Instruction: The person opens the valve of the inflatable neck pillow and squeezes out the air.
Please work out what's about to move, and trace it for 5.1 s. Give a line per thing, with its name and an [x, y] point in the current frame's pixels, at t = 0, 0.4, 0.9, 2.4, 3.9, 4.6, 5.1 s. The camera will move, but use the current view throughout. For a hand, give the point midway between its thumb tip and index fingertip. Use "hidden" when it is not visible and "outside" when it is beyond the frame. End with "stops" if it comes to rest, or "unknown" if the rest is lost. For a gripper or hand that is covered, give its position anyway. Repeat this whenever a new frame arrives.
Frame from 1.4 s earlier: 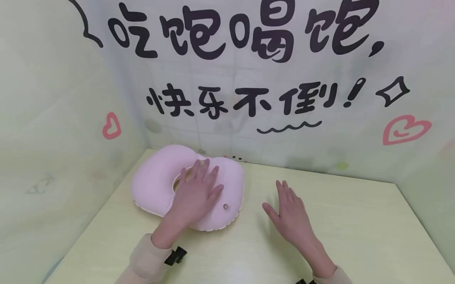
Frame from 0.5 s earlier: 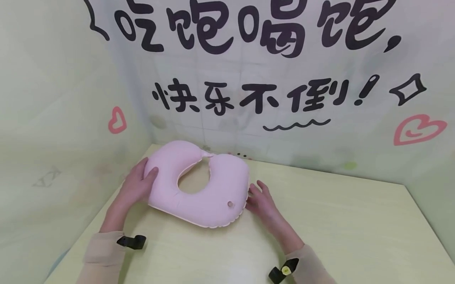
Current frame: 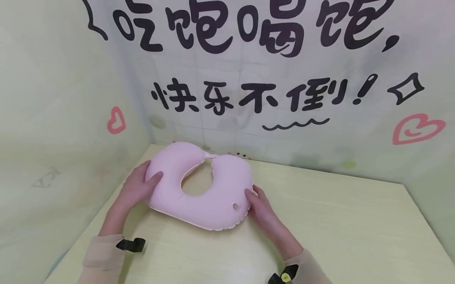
pink inflatable neck pillow: [199, 201] [209, 205] [226, 210] [260, 216] [260, 213] stops
left hand: [149, 166] [160, 168] [175, 175] [202, 180] unknown
right hand: [242, 188] [253, 191] [272, 192] [319, 189] [308, 207] [314, 205] [314, 203]

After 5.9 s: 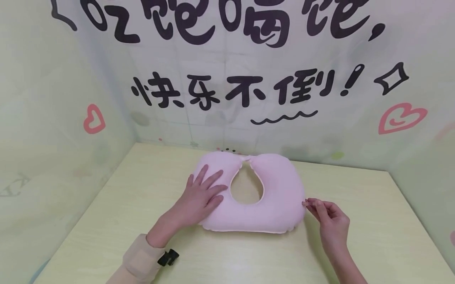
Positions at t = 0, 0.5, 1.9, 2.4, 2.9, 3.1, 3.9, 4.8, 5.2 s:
left hand: [219, 193] [219, 187] [226, 155] [226, 160] unknown
right hand: [308, 200] [311, 195] [266, 162] [263, 167] [261, 169] [261, 169] [261, 171] [262, 176] [259, 182]

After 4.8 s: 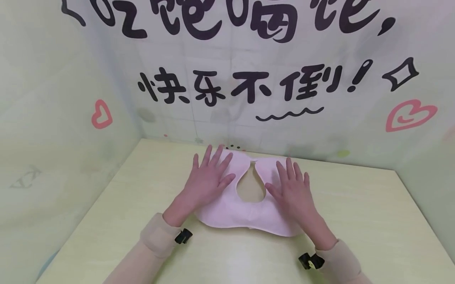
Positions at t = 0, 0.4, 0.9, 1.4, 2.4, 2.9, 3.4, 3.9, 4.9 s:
left hand: [226, 164] [230, 172] [230, 175] [229, 177] [230, 178] [240, 187] unknown
right hand: [267, 173] [264, 179] [262, 183] [261, 184] [262, 184] [255, 186] [255, 194] [254, 196] [268, 171]

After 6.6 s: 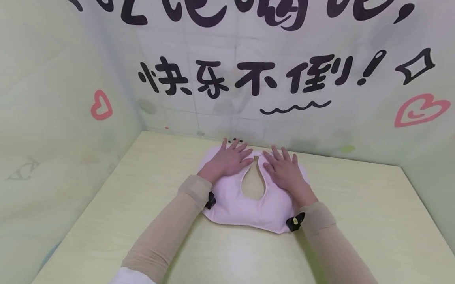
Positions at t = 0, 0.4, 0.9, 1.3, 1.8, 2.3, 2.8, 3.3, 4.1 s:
right hand: [258, 158] [256, 159] [260, 155] [260, 157] [259, 166] [259, 167] [258, 168] stops

